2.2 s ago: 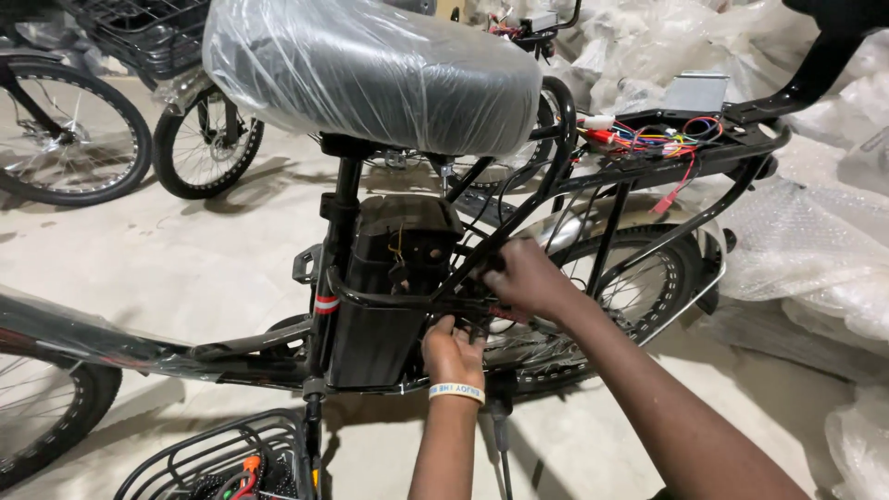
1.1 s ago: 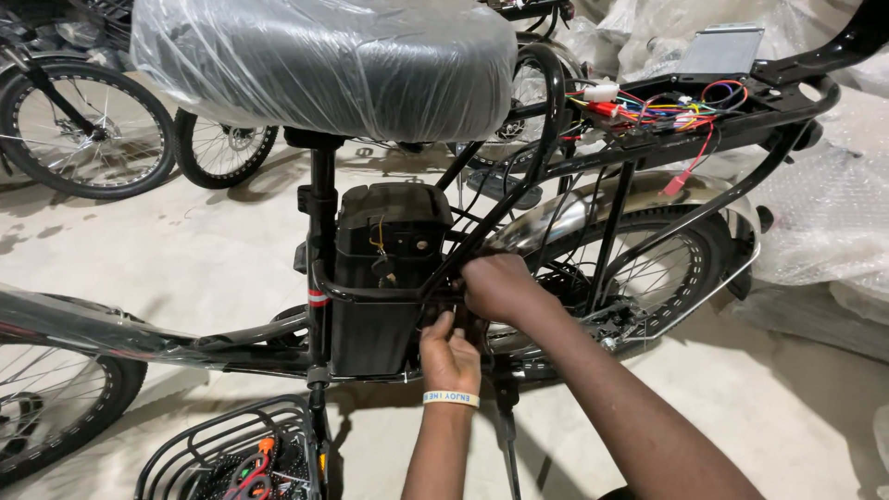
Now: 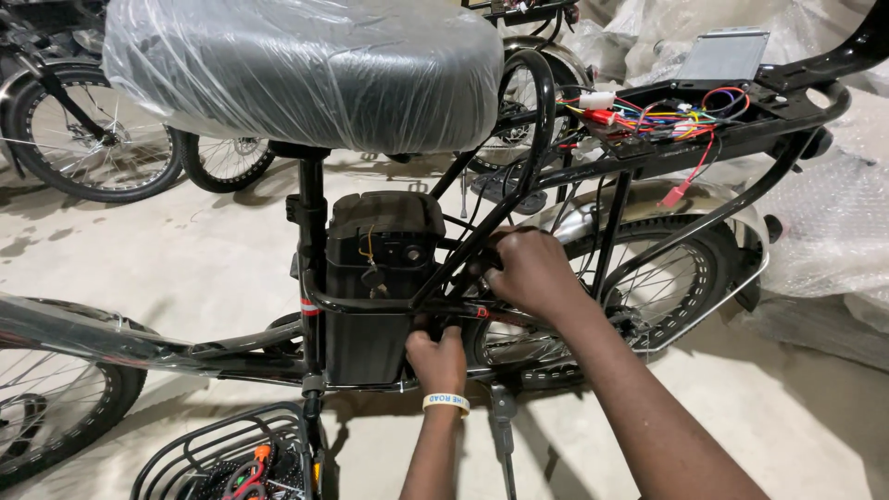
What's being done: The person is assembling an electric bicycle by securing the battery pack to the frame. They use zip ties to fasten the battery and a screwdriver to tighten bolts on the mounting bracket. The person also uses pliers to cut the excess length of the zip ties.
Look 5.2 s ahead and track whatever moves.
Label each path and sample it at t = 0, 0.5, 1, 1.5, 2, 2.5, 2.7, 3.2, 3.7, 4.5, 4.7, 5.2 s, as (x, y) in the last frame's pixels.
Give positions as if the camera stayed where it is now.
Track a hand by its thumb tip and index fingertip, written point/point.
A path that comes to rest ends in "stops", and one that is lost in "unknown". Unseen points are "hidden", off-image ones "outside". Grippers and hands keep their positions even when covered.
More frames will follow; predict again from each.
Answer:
black cable bundle: (469, 282) (460, 284) (467, 282) (468, 281) (484, 272) (482, 246) (494, 244) (480, 260) (490, 247) (493, 239) (493, 236) (489, 247)
left hand: (448, 331)/(448, 347) (453, 334)/(446, 342) (457, 333)/(459, 348) (452, 326)/(456, 325) (450, 322)/(466, 336) (482, 272)/(477, 241) (484, 269)/(489, 268) (475, 230)/(489, 235) (468, 240)/(482, 236) (458, 244)/(462, 248) (460, 235)/(463, 252) (458, 254)/(446, 285)
right hand: (495, 276)/(508, 270) (480, 297)/(493, 291) (489, 299)/(502, 286) (485, 275)/(499, 278) (509, 268)/(502, 258) (486, 251)/(492, 241) (495, 254)/(499, 242) (486, 250)/(491, 259) (509, 216)/(494, 231) (537, 204)/(540, 200) (529, 209)/(533, 197) (533, 202)/(513, 201)

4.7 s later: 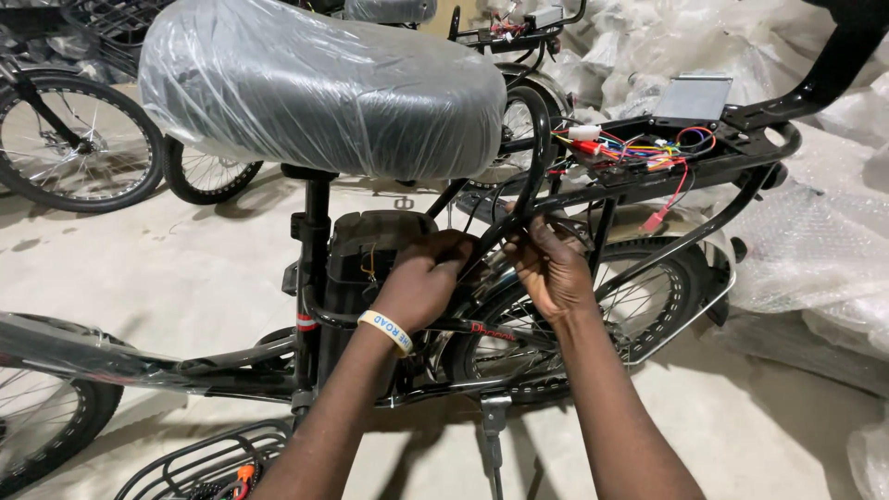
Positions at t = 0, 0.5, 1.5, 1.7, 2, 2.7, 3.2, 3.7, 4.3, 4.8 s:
white zip tie: hidden hidden hidden hidden hidden hidden hidden (374, 386) (506, 316) (539, 323)
black cable bundle: (496, 250) (492, 261) (493, 306) (493, 306) (493, 306) (493, 306) (493, 306) (493, 306) (493, 306) (488, 272)
left hand: (471, 249)/(470, 265) (467, 268)/(453, 297) (273, 437)/(274, 418) (274, 428)/(276, 405) (293, 404)/(302, 387) (322, 395)/(324, 386) (279, 413)/(277, 412) (335, 374)/(340, 389) (429, 329)/(413, 339) (444, 296)/(434, 283)
right hand: (532, 224)/(535, 213) (538, 218)/(517, 217) outside outside/(253, 490) outside outside outside (381, 396)/(383, 382) (474, 338)/(491, 327) (514, 316)/(511, 321)

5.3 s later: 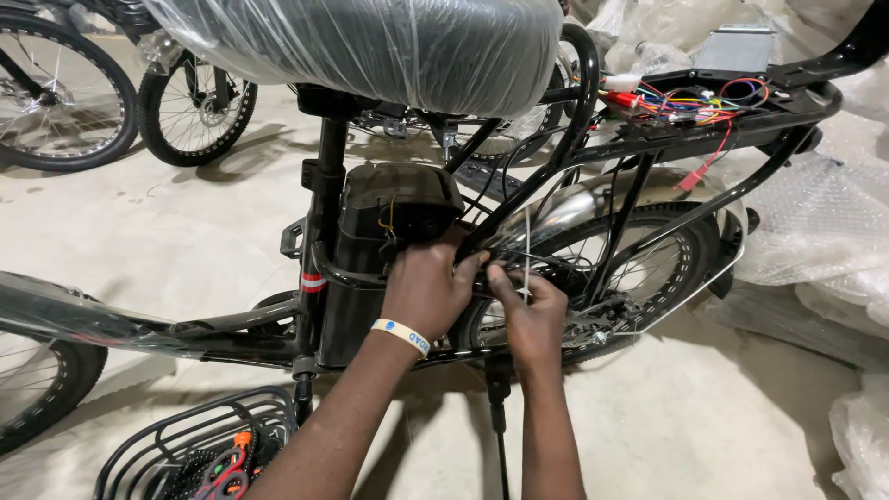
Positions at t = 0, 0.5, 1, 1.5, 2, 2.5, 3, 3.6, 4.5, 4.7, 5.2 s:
white zip tie: (528, 254) (538, 193) (538, 226) (524, 256) (515, 259) (504, 253) (535, 259) (536, 219) (535, 243) (524, 250) (502, 248)
black cable bundle: (507, 253) (519, 229) (512, 234) (522, 232) (519, 231) (515, 235) (509, 255) (496, 242) (511, 218) (516, 215) (521, 215)
left hand: (475, 264)/(452, 277) (463, 263)/(443, 289) (473, 255)/(469, 282) (494, 242)/(484, 270) (478, 238)/(473, 273) (475, 252)/(470, 253) (486, 261)/(469, 269) (476, 254)/(461, 277) (477, 232)/(486, 245) (480, 234)/(482, 232) (480, 235)/(475, 226)
right hand: (485, 271)/(490, 278) (501, 236)/(505, 225) (532, 238)/(506, 251) (542, 283)/(531, 282) (536, 293)/(530, 292) (523, 281)/(515, 275) (556, 287)/(560, 306) (516, 230)/(512, 222) (528, 269)/(498, 262) (521, 270)/(515, 254) (507, 273)/(503, 282)

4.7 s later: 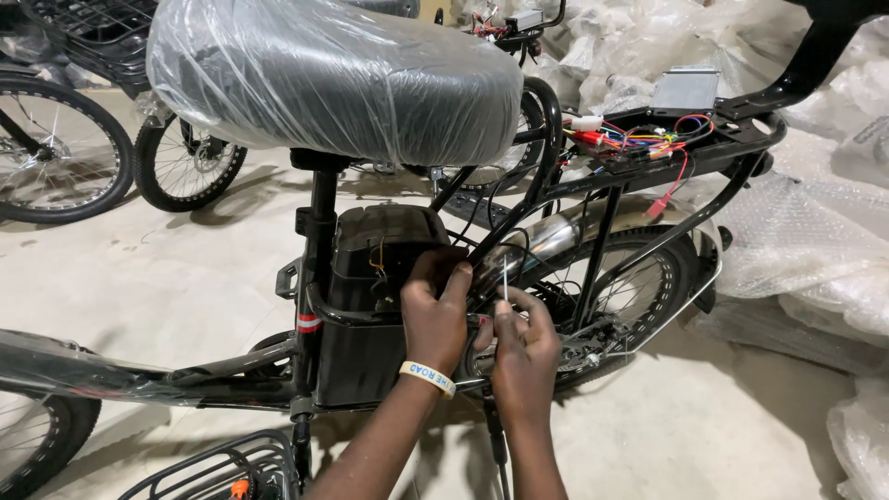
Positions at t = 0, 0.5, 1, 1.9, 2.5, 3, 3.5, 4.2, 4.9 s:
white zip tie: (506, 285) (484, 285) (485, 280) (478, 279) (507, 303) (508, 301) (510, 300) (486, 302) (493, 280)
black cable bundle: (497, 250) (502, 251) (500, 265) (496, 264) (499, 268) (500, 267) (501, 267) (504, 267) (507, 274)
left hand: (462, 272)/(465, 270) (462, 274)/(458, 265) (461, 275)/(468, 293) (466, 292)/(447, 253) (459, 293)/(448, 318) (459, 293)/(456, 306) (458, 293)/(447, 319) (464, 292)/(451, 314) (473, 294)/(469, 282)
right hand: (503, 305)/(498, 289) (490, 309)/(487, 317) (496, 303)/(489, 302) (483, 286)/(499, 276) (549, 324)/(546, 309) (549, 328)/(539, 302) (555, 327)/(548, 311) (509, 330)/(508, 320) (493, 300)/(496, 303)

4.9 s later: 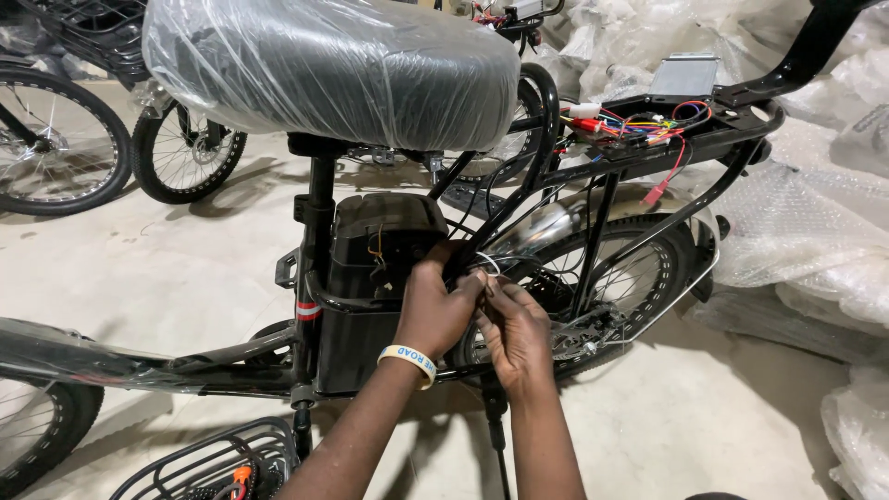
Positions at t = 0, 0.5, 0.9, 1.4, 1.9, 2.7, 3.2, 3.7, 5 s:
white zip tie: (492, 262) (489, 277) (491, 267) (494, 266) (490, 269) (501, 264) (498, 262) (495, 261) (479, 283)
left hand: (472, 276)/(468, 264) (476, 286)/(466, 265) (469, 273)/(462, 288) (476, 274)/(472, 270) (473, 275)/(468, 272) (476, 274)/(475, 286) (469, 273)/(463, 281) (469, 278)/(461, 271) (475, 282)/(438, 302)
right hand: (492, 283)/(495, 286) (509, 299)/(506, 307) (500, 298)/(502, 291) (492, 299)/(501, 287) (485, 301)/(496, 286) (497, 284)/(502, 273) (496, 290)/(506, 279) (481, 285)/(490, 276) (494, 322)/(528, 327)

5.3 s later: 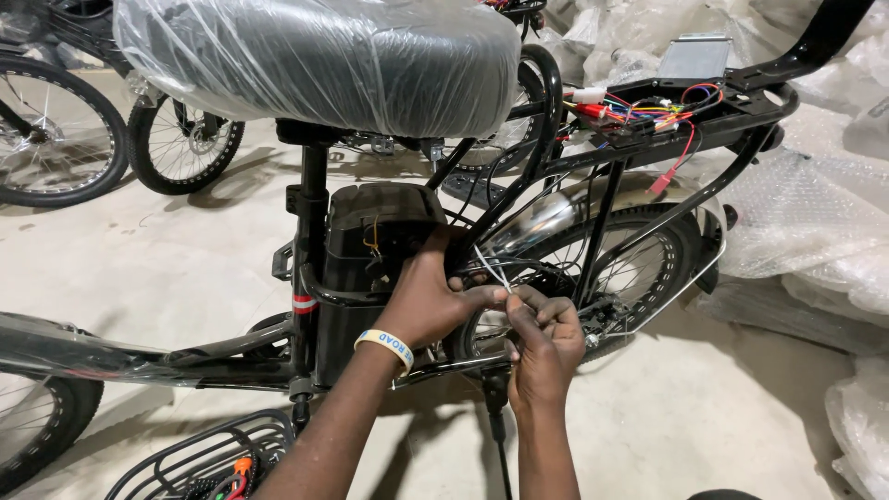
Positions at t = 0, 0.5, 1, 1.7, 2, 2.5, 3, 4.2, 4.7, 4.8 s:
white zip tie: (493, 269) (483, 270) (480, 272) (483, 280) (495, 303) (490, 275) (500, 248) stops
black cable bundle: (510, 261) (511, 266) (510, 263) (512, 270) (509, 254) (510, 248) (506, 239) (520, 227) (523, 231) (527, 231)
left hand: (499, 297)/(466, 306) (486, 289)/(463, 295) (498, 297)/(462, 297) (492, 293)/(472, 266) (482, 276)/(463, 250) (474, 255)/(474, 247) (478, 254)/(454, 293) (485, 266)/(481, 272) (487, 261)/(469, 247) (482, 262)/(462, 249)
right hand: (520, 306)/(548, 321) (497, 307)/(520, 305) (505, 314)/(533, 306) (492, 315)/(529, 316) (519, 379)/(547, 343) (494, 258)/(484, 267) (497, 258)/(509, 244) (505, 255)/(509, 258) (501, 257)/(505, 256) (503, 257)/(503, 254)

